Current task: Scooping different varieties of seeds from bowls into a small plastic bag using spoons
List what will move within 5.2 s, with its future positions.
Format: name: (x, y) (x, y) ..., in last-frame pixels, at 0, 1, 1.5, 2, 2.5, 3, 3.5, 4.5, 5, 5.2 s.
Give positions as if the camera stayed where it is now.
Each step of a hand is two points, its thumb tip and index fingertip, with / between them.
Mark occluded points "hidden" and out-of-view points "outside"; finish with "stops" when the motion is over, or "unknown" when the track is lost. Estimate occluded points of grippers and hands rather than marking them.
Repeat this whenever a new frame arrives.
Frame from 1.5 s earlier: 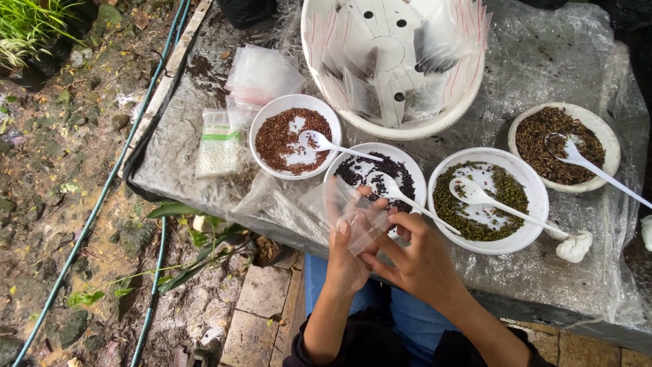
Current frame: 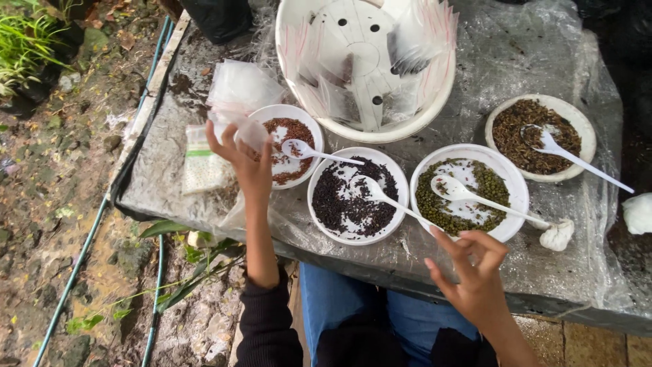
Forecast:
small clear zip bag: (248, 135) (244, 155) (267, 172) (355, 200) (364, 206) (356, 208) (373, 215) (393, 234) (375, 239) (379, 244)
crumpled white tissue: (556, 234) (556, 234) (561, 245) (405, 250) (418, 240) (396, 256) (403, 265) (403, 250) (378, 254) (376, 257)
left hand: (270, 137)/(205, 126) (227, 161)/(243, 128) (242, 170)/(256, 138) (318, 192)/(353, 170) (336, 201)/(363, 178) (314, 214)/(373, 189) (389, 221)/(382, 179) (406, 242)/(413, 210) (349, 218)/(346, 189) (341, 219)/(337, 187)
right hand: (428, 259)/(436, 232) (593, 245)/(613, 225) (565, 253)/(570, 236) (423, 263)/(432, 255) (423, 251)/(429, 234) (393, 265)/(393, 244) (393, 267)/(398, 247) (376, 301)/(376, 229) (367, 279)/(361, 239) (365, 280)/(360, 242)

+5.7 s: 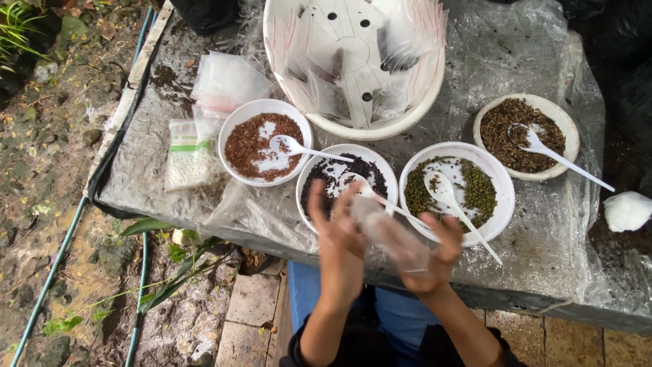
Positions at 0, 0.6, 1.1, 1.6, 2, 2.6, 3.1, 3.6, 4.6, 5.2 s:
small clear zip bag: (392, 236) (340, 242) (316, 240) (369, 227) (375, 239) (357, 213) (373, 223) (372, 229) (386, 257) (372, 240)
crumpled white tissue: (399, 245) (351, 253) (381, 278) (412, 259) (420, 245) (439, 188) (361, 228) (380, 245) (384, 246) (401, 220)
left hand: (341, 219)/(321, 178) (337, 234)/(309, 170) (274, 235)/(308, 163) (340, 207)/(350, 213) (352, 220)/(365, 202) (347, 212)/(351, 176) (353, 236)/(379, 193) (366, 245)/(383, 198) (380, 264)/(397, 250) (363, 257)/(350, 189)
right hand: (391, 245)/(397, 231) (352, 269)/(341, 262) (380, 285)/(373, 276) (394, 242)/(393, 244) (399, 220)/(386, 222) (435, 211)/(450, 184) (370, 241)/(371, 238) (392, 245)/(390, 240) (377, 257)/(371, 234) (400, 212)/(396, 202)

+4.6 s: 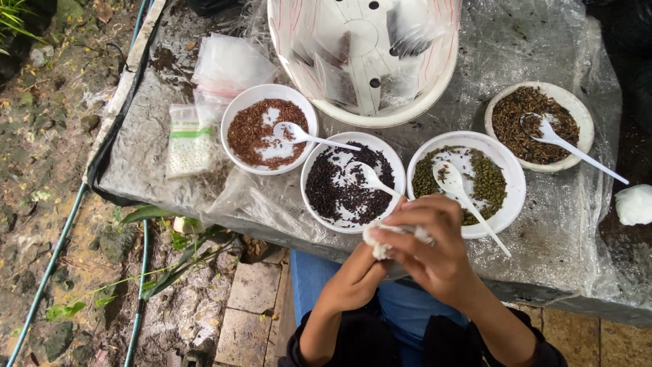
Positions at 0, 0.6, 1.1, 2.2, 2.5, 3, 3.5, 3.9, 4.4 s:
small clear zip bag: (392, 250) (380, 232) (370, 222) (370, 219) (372, 217) (394, 229) (388, 245) (390, 256) (370, 243)
crumpled white tissue: (392, 239) (409, 212) (409, 243) (357, 240) (373, 249) (411, 221) (429, 225) (427, 217) (376, 240)
left hand: (387, 256)/(404, 242) (370, 249)/(357, 179) (358, 225)/(331, 174) (333, 222)/(379, 183) (337, 223)/(383, 181) (384, 234)/(391, 192) (388, 242)/(385, 189) (386, 263)/(397, 209) (371, 234)/(396, 192)
right hand: (385, 249)/(379, 226) (408, 204)/(403, 194) (400, 235)/(399, 220) (365, 251)/(360, 241) (366, 250)/(366, 246) (411, 216)/(411, 211) (419, 221)/(407, 205) (414, 213)/(410, 204) (378, 245)/(382, 246)

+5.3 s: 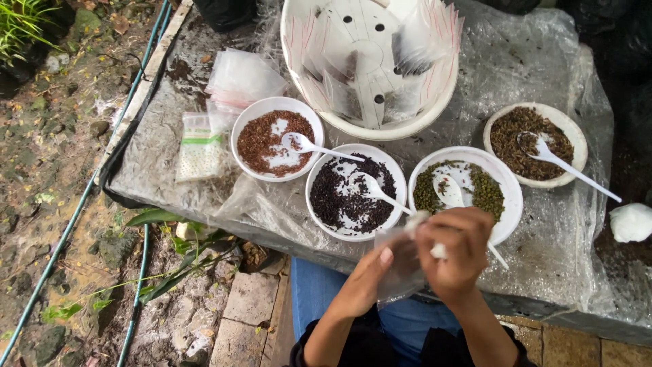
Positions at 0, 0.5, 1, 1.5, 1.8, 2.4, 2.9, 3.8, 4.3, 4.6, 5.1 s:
small clear zip bag: (399, 267) (360, 241) (379, 240) (403, 234) (399, 229) (395, 220) (388, 214) (338, 200) (339, 203) (344, 203) (349, 204)
crumpled white tissue: (428, 234) (616, 246) (574, 237) stops
white plastic spoon: (461, 204) (461, 204) (461, 204) (461, 204) (461, 204) (461, 204) (461, 204) (469, 212) (519, 231) (496, 235) (471, 221)
left hand: (390, 253)/(414, 230) (335, 228)/(358, 187) (356, 224)/(364, 188) (362, 227)/(374, 192) (404, 244)/(423, 208) (398, 230)/(403, 196) (396, 234)/(378, 196) (321, 214)/(358, 180) (333, 217)/(358, 189) (339, 222)/(356, 189) (346, 217)/(362, 188)
right hand: (414, 227)/(427, 226) (608, 241)/(613, 240) (465, 281)/(474, 245) (433, 267)/(435, 256) (407, 269)/(416, 259) (415, 239)/(419, 240) (431, 224)/(420, 225) (490, 246)/(496, 231) (562, 254)/(559, 234) (532, 261)/(528, 240) (492, 243)/(493, 231)

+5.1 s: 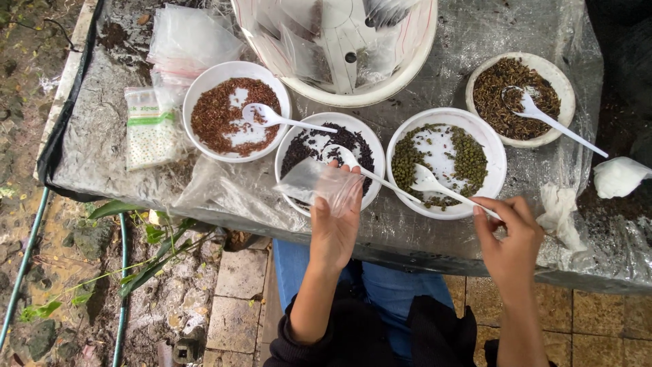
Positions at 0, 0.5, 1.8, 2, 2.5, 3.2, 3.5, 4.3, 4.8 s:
small clear zip bag: (321, 185) (357, 167) (420, 155) (425, 160) (412, 161) (416, 166) (424, 153) (419, 160) (361, 182)
white plastic spoon: (453, 195) (482, 178) (494, 171) (491, 176) (516, 185) hidden hidden (505, 157) (487, 167)
left hand: (318, 201)/(335, 165) (362, 176)/(370, 146) (431, 161)/(431, 126) (434, 168)/(426, 130) (410, 169)/(398, 129) (424, 176)/(396, 132) (457, 195)/(373, 128) (444, 174)/(400, 115) (368, 205)/(346, 132)
right hand: (475, 211)/(476, 199) (511, 196)/(511, 185) (530, 188)/(530, 173) (526, 200)/(532, 183) (573, 221)/(574, 210) (460, 184)/(468, 163) (477, 159)/(479, 148) (465, 149)/(470, 134) (496, 154)/(516, 120)

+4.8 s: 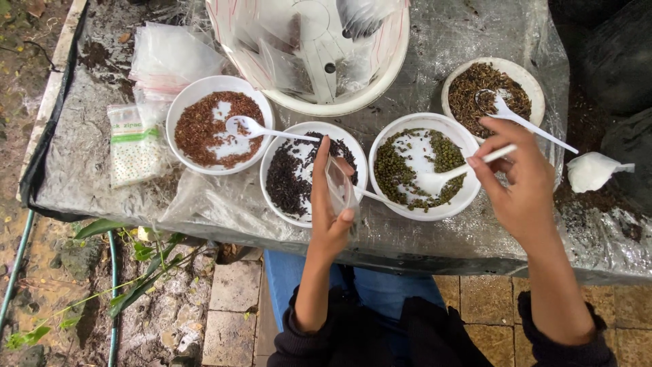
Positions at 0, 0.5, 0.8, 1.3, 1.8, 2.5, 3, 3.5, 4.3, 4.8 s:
small clear zip bag: (341, 190) (334, 197) (337, 199) (371, 192) (405, 180) (410, 176) (371, 181) (370, 211) (382, 192) (360, 202)
white plastic spoon: (461, 170) (466, 164) (452, 163) (484, 155) (511, 163) (523, 148) (471, 172) (463, 171) stops
left hand: (347, 212)/(326, 142) (344, 220)/(331, 157) (348, 222)/(335, 161) (399, 221)/(363, 154) (436, 204)/(402, 144) (430, 203)/(399, 137) (333, 171)/(385, 135) (347, 237)/(369, 171) (365, 222)/(349, 215) (357, 206)/(357, 209)
right hand: (472, 156)/(487, 124) (493, 160)/(493, 164) (472, 158)/(472, 160) (521, 145)/(519, 148) (559, 151)/(553, 155) (583, 135)/(578, 143) (507, 174)/(540, 156) (379, 236)/(381, 223) (380, 219)/(371, 219) (370, 228)/(361, 223)

